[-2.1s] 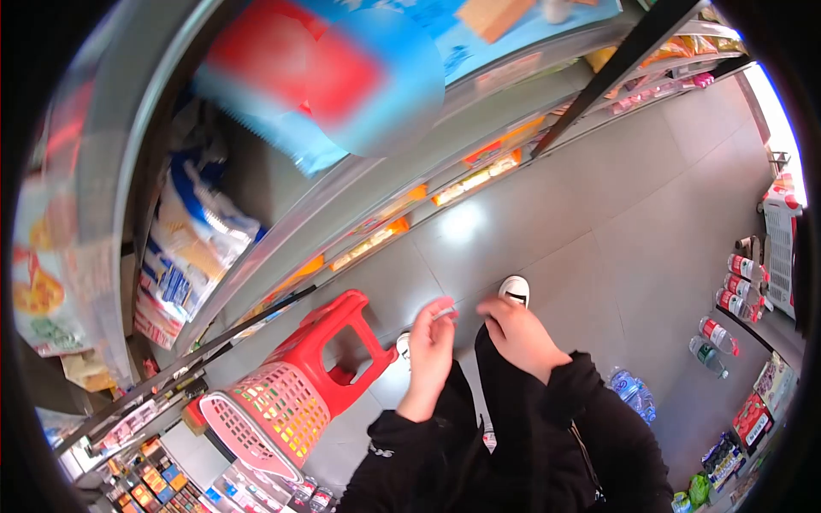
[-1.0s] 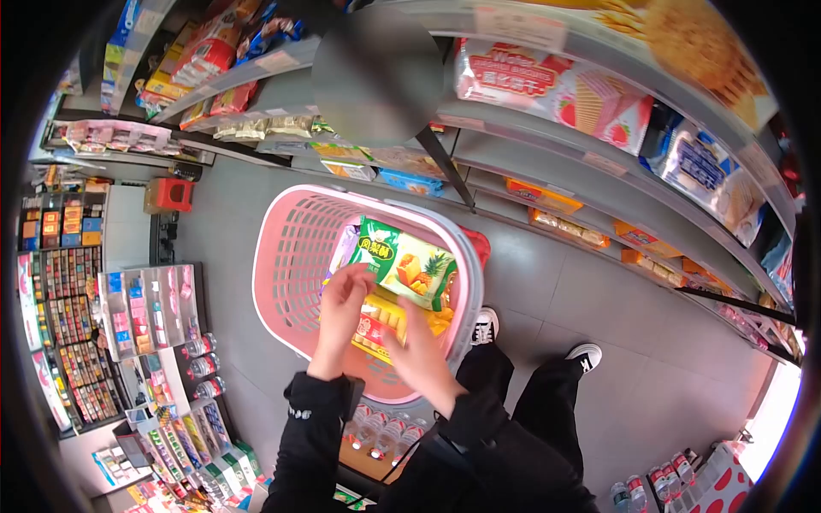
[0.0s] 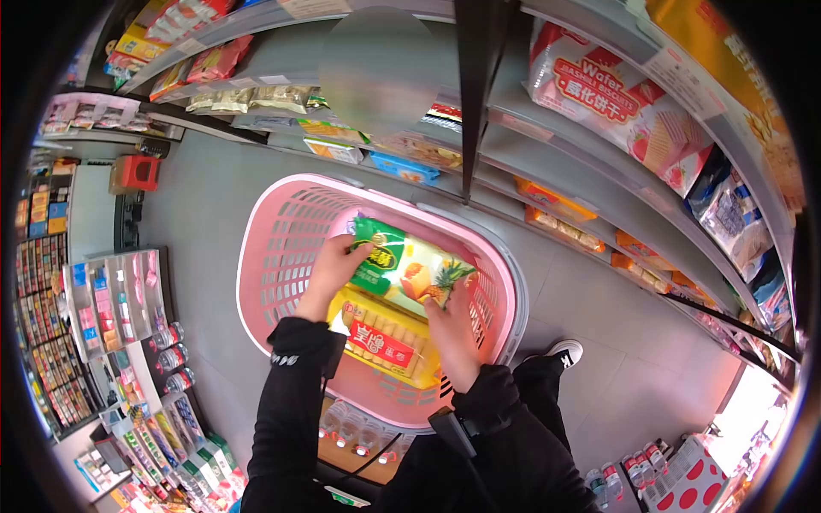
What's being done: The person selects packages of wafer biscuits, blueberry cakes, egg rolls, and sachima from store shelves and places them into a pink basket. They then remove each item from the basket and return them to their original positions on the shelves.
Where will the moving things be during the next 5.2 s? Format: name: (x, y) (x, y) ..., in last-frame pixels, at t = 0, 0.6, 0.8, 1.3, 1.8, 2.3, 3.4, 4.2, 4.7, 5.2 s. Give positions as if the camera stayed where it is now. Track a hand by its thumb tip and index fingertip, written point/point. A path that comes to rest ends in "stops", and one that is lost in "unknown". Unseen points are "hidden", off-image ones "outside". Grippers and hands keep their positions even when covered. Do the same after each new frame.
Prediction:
green pineapple cake package: (408, 267) (506, 337) (664, 341) (723, 340) (736, 310) (733, 303) stops
left hand: (368, 247)/(363, 251) (378, 391)/(360, 358) (602, 389)/(600, 364) (713, 343)/(710, 341) (734, 305)/(732, 300) (729, 308)/(731, 301) (674, 347)/(676, 341) (584, 402)/(596, 385) (342, 326)/(350, 311) (327, 299)/(333, 289)
right hand: (424, 298)/(450, 279) (573, 359)/(602, 329) (690, 359)/(707, 344) (728, 368)/(738, 361) (740, 336)/(749, 329) (740, 324)/(749, 320) (675, 372)/(674, 363) (577, 399)/(570, 378) (420, 388)/(416, 364) (410, 387)/(405, 365)

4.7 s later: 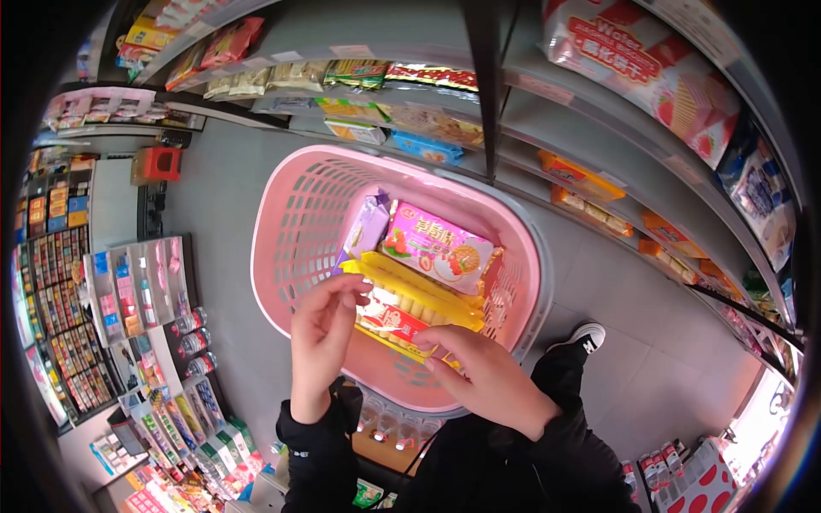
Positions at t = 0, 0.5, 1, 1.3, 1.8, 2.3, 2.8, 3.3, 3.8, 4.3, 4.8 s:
purple blueberry cake package: (366, 228) (366, 228) (366, 228) (363, 232) (362, 241) (358, 242) (342, 232) (329, 247) (528, 290) (693, 354) (737, 304)
left hand: (351, 295)/(360, 280) (341, 272)/(349, 262) (336, 233)/(327, 220) (339, 249)/(342, 243) (329, 249)/(338, 241) (341, 252)/(347, 260) (320, 240)/(333, 243) (275, 265)/(293, 246) (414, 317)/(400, 258) (691, 347)/(688, 324) (736, 293)/(738, 281)
right hand: (433, 365)/(430, 339) (424, 365)/(420, 341) (357, 260)/(359, 242) (382, 210)/(382, 193) (371, 207)/(370, 197) (361, 220)/(361, 211) (343, 229)/(343, 218) (393, 309)/(383, 293) (622, 386)/(657, 293) (708, 380)/(705, 366) (743, 337)/(742, 331)

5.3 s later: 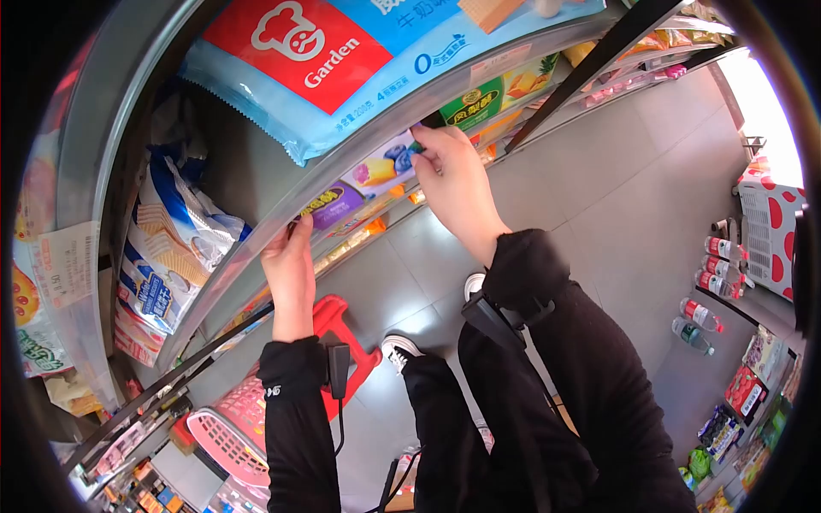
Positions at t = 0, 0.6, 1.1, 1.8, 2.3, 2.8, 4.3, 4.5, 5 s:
yellow egg roll package: (310, 439) (310, 439) (310, 439) (310, 439) (310, 439) (310, 439) (269, 453) (262, 459) (236, 467)
left hand: (304, 218)/(297, 200) (328, 225)/(322, 200) (324, 293)/(319, 276) (257, 456)/(254, 448) (226, 457)/(225, 449) (235, 437)/(232, 430) (233, 457)/(230, 441) (224, 463)/(229, 449) (202, 468)/(206, 453)
right hand: (417, 159)/(416, 133) (430, 169)/(425, 126) (447, 261)/(433, 244) (284, 421)/(276, 412) (218, 463)/(216, 459) (222, 436)/(220, 433) (244, 465)/(254, 449) (235, 470)/(245, 455) (195, 465)/(199, 450)

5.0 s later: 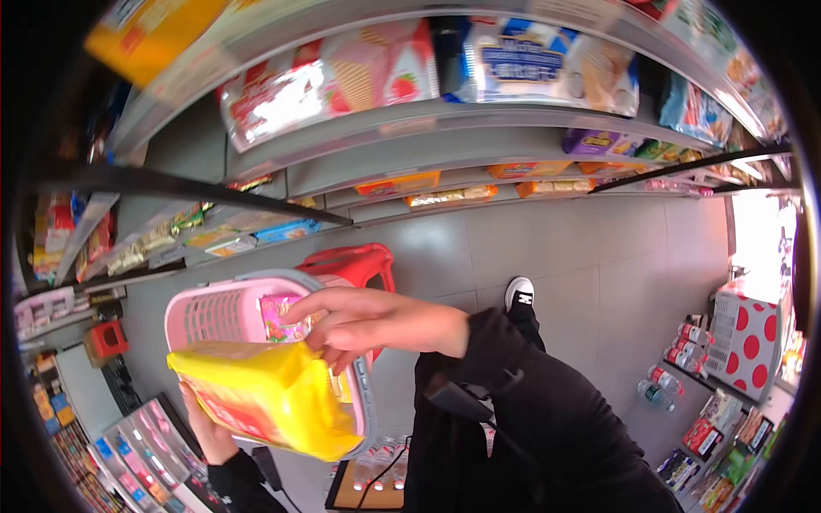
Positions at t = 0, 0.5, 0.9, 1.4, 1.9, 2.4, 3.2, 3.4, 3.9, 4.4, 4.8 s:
yellow egg roll package: (267, 395) (542, 292) (538, 244) (513, 176) (502, 154) (505, 147) (496, 120) stops
left hand: (180, 383)/(194, 359) (454, 297)/(454, 277) (482, 243)/(480, 238) (459, 167)/(455, 167) (462, 135)/(455, 127) (459, 141)/(457, 131) (467, 146)/(434, 125) (466, 141)/(432, 125) (478, 324)/(471, 296) (242, 374)/(240, 362) (262, 372)/(246, 365)
right hand: (331, 339)/(292, 322) (624, 257)/(614, 242) (605, 271)/(602, 244) (583, 200)/(576, 184) (569, 159)/(557, 152) (568, 151)/(562, 141) (547, 147)/(537, 131) (546, 140)/(535, 125) (506, 338)/(496, 329) (296, 444)/(287, 435) (276, 374)/(277, 366)

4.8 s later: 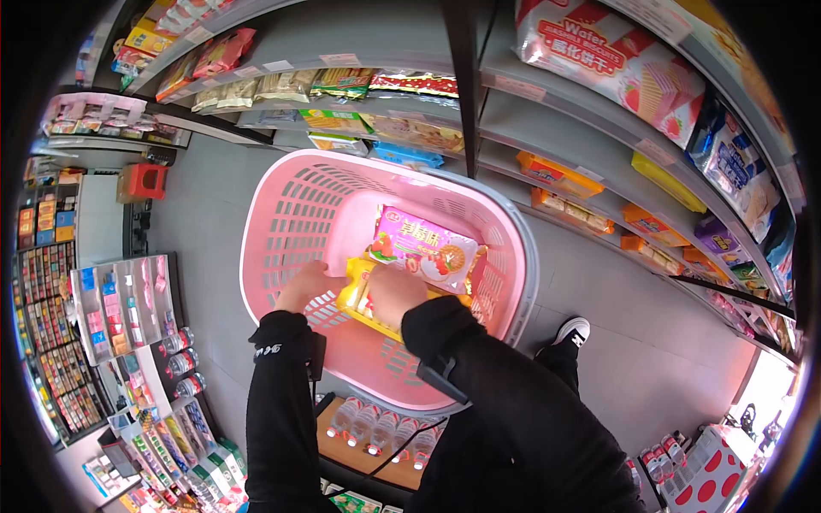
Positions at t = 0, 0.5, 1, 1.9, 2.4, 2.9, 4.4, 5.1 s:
yellow egg roll package: (378, 303) (383, 309) (375, 302) (587, 325) (676, 281) (677, 246) (671, 191) (667, 185)
left hand: (345, 282)/(322, 266) (361, 289)/(361, 281) (355, 288)/(357, 264) (466, 312)/(426, 253) (652, 258)/(634, 241) (649, 222)/(636, 217) (655, 142)/(645, 134) (578, 402)/(580, 382)
right hand: (378, 292)/(382, 284) (401, 302)/(405, 291) (377, 276)/(388, 277) (692, 362)/(674, 318) (715, 329)/(711, 310) (717, 295)/(711, 280) (713, 229)/(713, 211) (610, 370)/(611, 357)

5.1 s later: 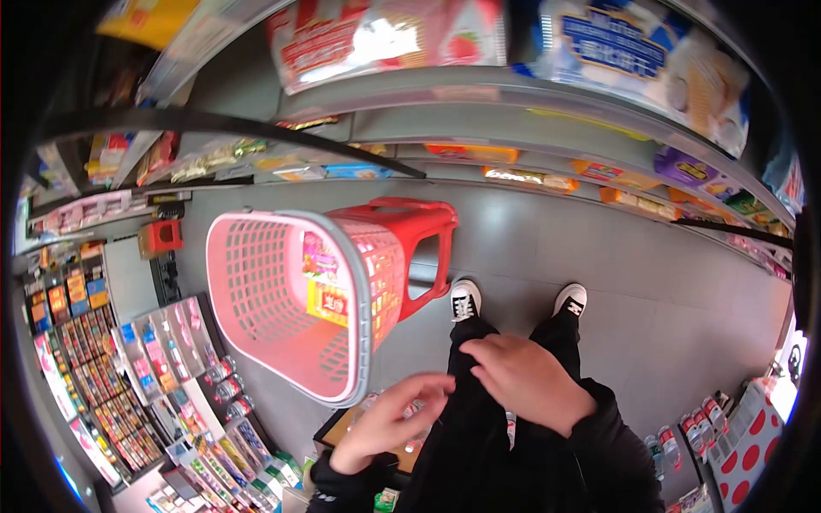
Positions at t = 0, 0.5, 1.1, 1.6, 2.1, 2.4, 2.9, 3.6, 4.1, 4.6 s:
yellow egg roll package: (330, 301) (330, 301) (314, 307) (308, 306) (254, 329) (229, 344) (546, 338) (620, 215) (598, 141) (590, 135)
left hand: (440, 407)/(449, 385) (275, 281)/(280, 276) (317, 286)/(318, 281) (307, 291)/(319, 288) (250, 329)/(251, 304) (198, 365)/(204, 317) (367, 344)/(368, 266) (554, 215)/(539, 166) (544, 138)/(531, 109) (544, 131)/(534, 109)
right hand: (484, 373)/(484, 358) (276, 321)/(278, 316) (297, 288)/(298, 282) (295, 289)/(296, 285) (284, 322)/(282, 305) (299, 351)/(313, 277) (608, 382)/(608, 302) (661, 259)/(668, 247) (655, 176)/(660, 180) (650, 166)/(650, 156)

